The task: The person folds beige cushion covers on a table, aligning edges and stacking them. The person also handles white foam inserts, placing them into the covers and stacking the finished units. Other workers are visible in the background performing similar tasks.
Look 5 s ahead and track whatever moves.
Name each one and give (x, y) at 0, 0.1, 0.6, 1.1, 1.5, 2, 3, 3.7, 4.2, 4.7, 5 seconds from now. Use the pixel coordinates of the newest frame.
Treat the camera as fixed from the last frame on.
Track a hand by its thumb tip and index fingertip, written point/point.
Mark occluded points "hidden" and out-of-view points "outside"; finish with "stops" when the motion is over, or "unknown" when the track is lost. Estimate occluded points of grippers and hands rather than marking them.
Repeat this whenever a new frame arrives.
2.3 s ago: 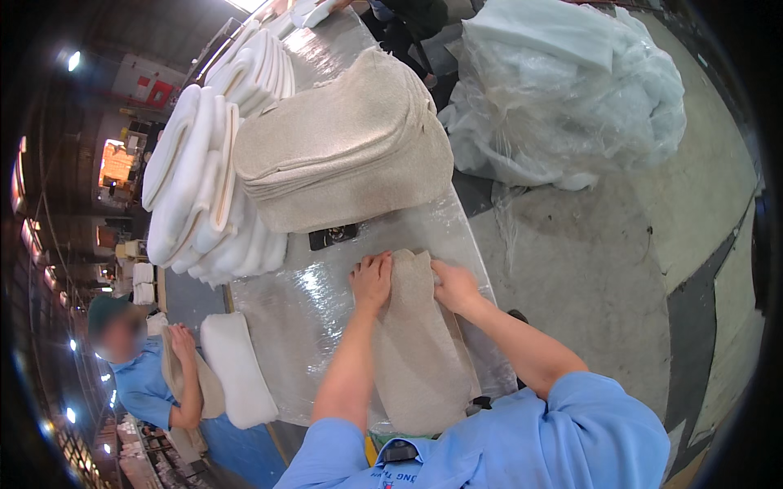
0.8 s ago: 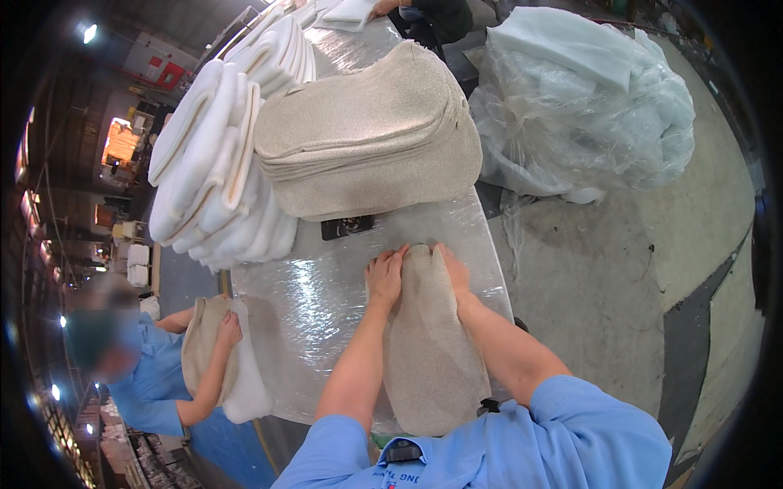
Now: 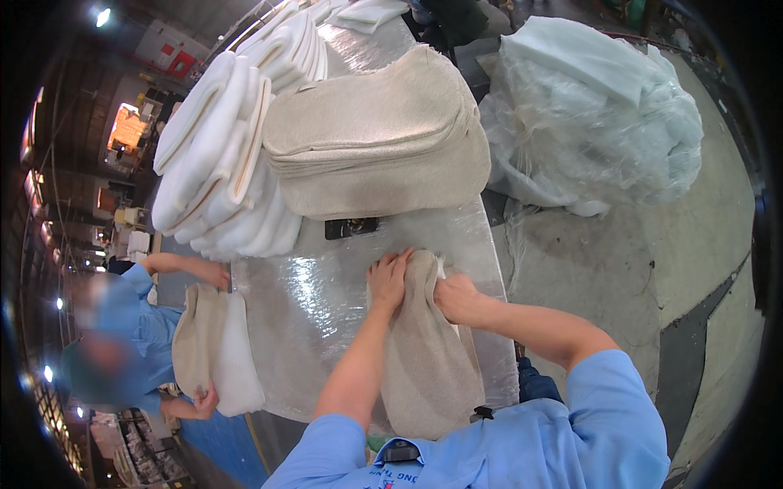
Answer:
beige covered cushion: (428, 348) (430, 345) (429, 346) (430, 347) (430, 346) (428, 346) (425, 351) (421, 348) (424, 351) (412, 346) (411, 347)
small white padding scrap: hidden hidden hidden hidden hidden (464, 265) (451, 277) (580, 298) (482, 330) (514, 285) (476, 350)
left hand: (403, 258)/(412, 249) (403, 258)/(411, 249) (403, 257)/(410, 249) (407, 257)/(410, 250) (407, 258)/(410, 250) (408, 261)/(410, 252) (429, 273)/(419, 246) (447, 288)/(436, 260) (435, 291)/(431, 263) (462, 322)/(466, 291) (478, 351)/(468, 324)
right hand: (442, 304)/(444, 304) (447, 302)/(450, 303) (444, 296)/(446, 295) (441, 269)/(442, 267) (436, 268)/(438, 266) (457, 267)/(462, 262) (453, 280)/(452, 271) (562, 302)/(563, 299) (486, 336)/(494, 336) (521, 271)/(512, 276) (531, 283)/(519, 282)

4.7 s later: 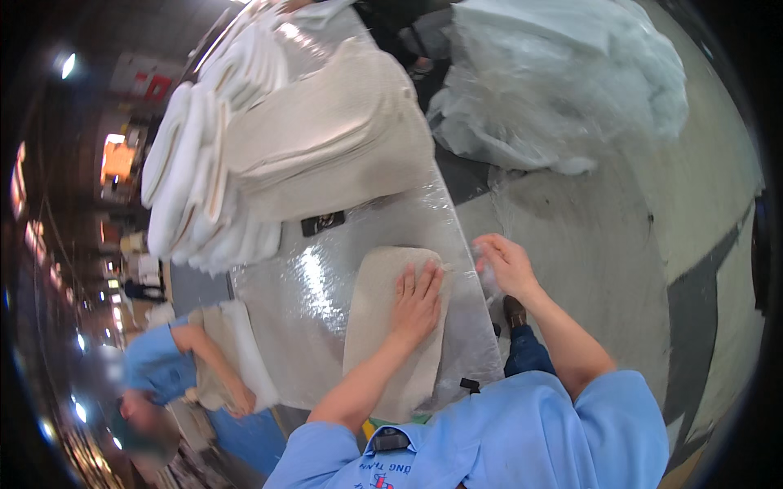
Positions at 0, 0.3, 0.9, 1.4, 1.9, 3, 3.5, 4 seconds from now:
beige covered cushion: (391, 328) (390, 329) (375, 372) (402, 337) (390, 342) (394, 332) (396, 337) (396, 357)
small white padding scrap: (481, 259) (452, 327) (404, 417) hidden hidden hidden hidden hidden
left hand: (439, 300)/(438, 269) (455, 328)/(441, 302) (400, 418)/(395, 410) (418, 399)/(419, 394) (394, 421)/(396, 415) (385, 350)/(362, 340) (418, 363)/(391, 351) (357, 424)/(362, 408)
right hand: (486, 245)/(478, 250) (495, 256)/(485, 256) (404, 397)/(388, 381) (415, 340)/(397, 320) (415, 404)/(389, 383) (420, 367)/(415, 355) (392, 321)/(372, 299) (415, 237)/(418, 251)

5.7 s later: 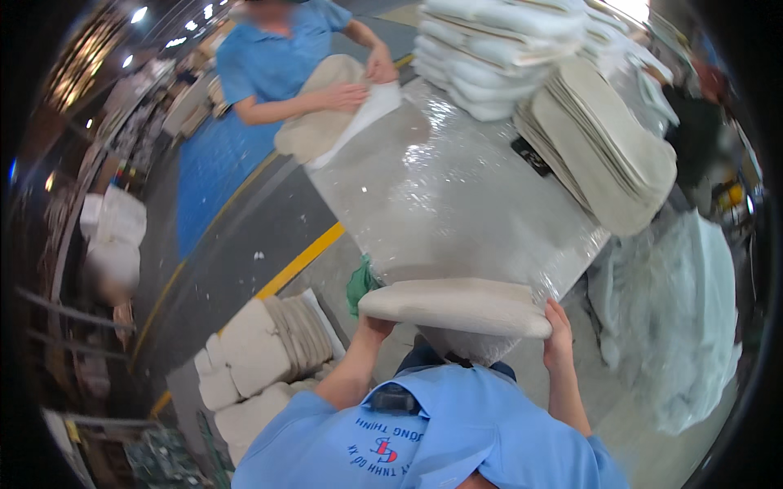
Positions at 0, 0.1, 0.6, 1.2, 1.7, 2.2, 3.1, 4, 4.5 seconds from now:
beige covered cushion: (455, 308) (459, 304) (529, 301) (526, 314) (449, 275) (442, 301) (486, 286) (483, 291) (481, 328)
left hand: (370, 285)/(388, 278) (368, 277)/(384, 269) (429, 259)/(463, 248) (428, 320)/(458, 290) (333, 231)/(360, 239) (347, 263)/(365, 261) (471, 359)/(496, 295) (457, 342)/(467, 257) (447, 364)/(485, 296)
right hand: (549, 303)/(541, 297) (556, 303)/(546, 297) (590, 320)/(575, 309) (544, 300)/(521, 288) (548, 312)/(537, 297) (542, 323)/(525, 321) (587, 262)/(584, 228) (546, 247)/(530, 219) (544, 287)/(531, 283)

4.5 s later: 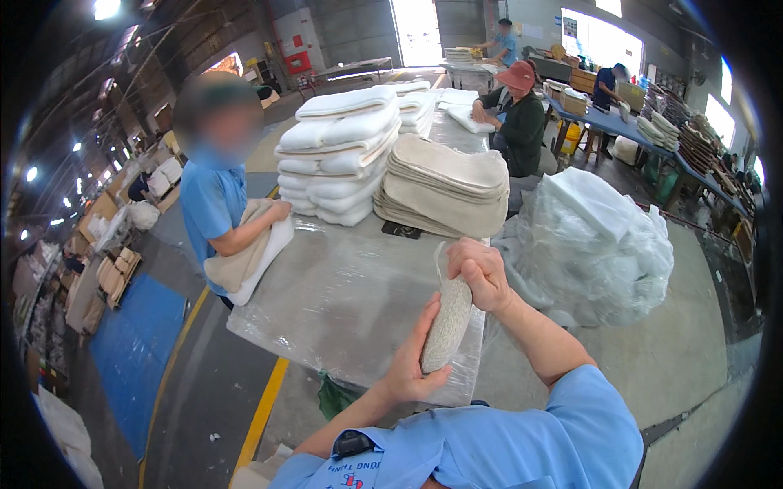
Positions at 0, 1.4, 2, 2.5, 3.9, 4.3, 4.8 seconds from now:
beige covered cushion: (448, 320) (466, 332) (422, 333) (393, 320) (422, 293) (438, 295) (434, 287)
left hand: (446, 367)/(436, 302) (460, 374)/(443, 336) (365, 337)/(370, 304) (333, 280)/(348, 275) (381, 243)/(389, 249) (396, 240)/(403, 242) (400, 236)/(405, 239)
right hand: (463, 261)/(456, 276) (430, 324)/(446, 335) (429, 334)/(415, 309) (371, 301)/(379, 294) (418, 254)/(415, 261) (406, 235)/(402, 233) (422, 239)/(419, 240)

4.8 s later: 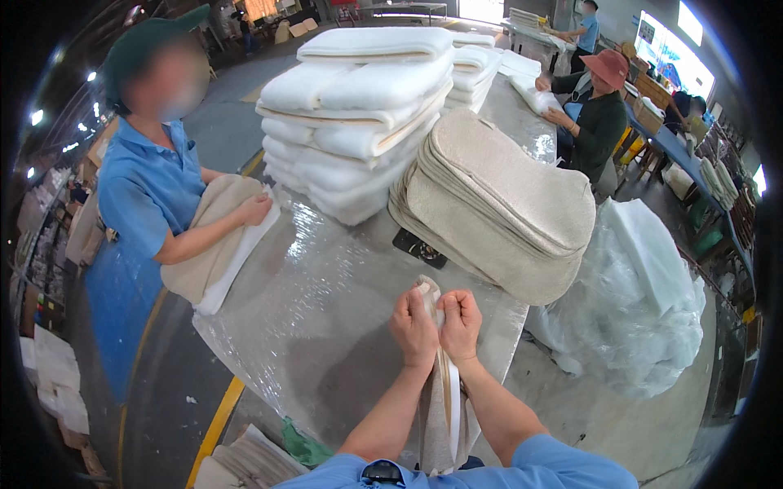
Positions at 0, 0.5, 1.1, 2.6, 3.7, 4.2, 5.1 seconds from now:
beige covered cushion: (443, 379) (445, 367) (443, 365) (437, 368) (415, 389) (405, 437) (419, 437)
left hand: (415, 291)/(421, 290) (390, 266)/(398, 260) (402, 239)/(401, 236) (405, 242)/(414, 253) (304, 283)/(342, 308) (288, 445)/(305, 437) (310, 453)/(317, 439)
right hand: (446, 296)/(442, 295) (449, 219)/(430, 225) (442, 242)/(420, 235) (416, 286)/(413, 283) (467, 452)/(491, 405) (489, 421)/(501, 382) (519, 397)/(502, 384)

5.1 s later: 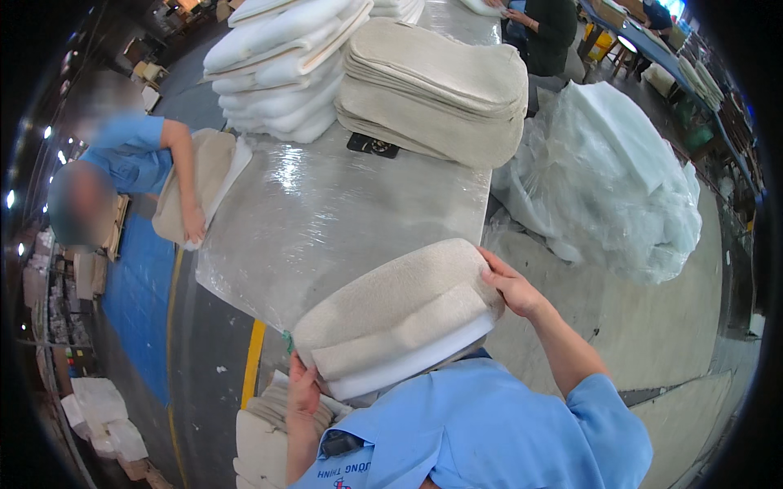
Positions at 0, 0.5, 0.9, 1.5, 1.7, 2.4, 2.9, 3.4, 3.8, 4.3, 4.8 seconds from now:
beige covered cushion: (398, 318) (396, 317) (409, 335) (419, 348) (421, 345) (413, 336) (390, 451) outside outside outside outside
left hand: (303, 358)/(310, 344) (289, 342)/(313, 339) (314, 361)/(329, 361) (404, 349)/(396, 332) (396, 334)/(395, 327) (356, 342)/(333, 346) (334, 475)/(333, 474) outside outside outside outside
right hand: (488, 260)/(472, 253) (483, 238)/(461, 255) (480, 262)/(467, 270) (422, 345)/(415, 321) (419, 323)/(411, 311) (456, 294)/(461, 276) (396, 414)/(390, 393) outside/(367, 479) (325, 479)/(330, 465) outside/(292, 483) (332, 479)/(333, 463)

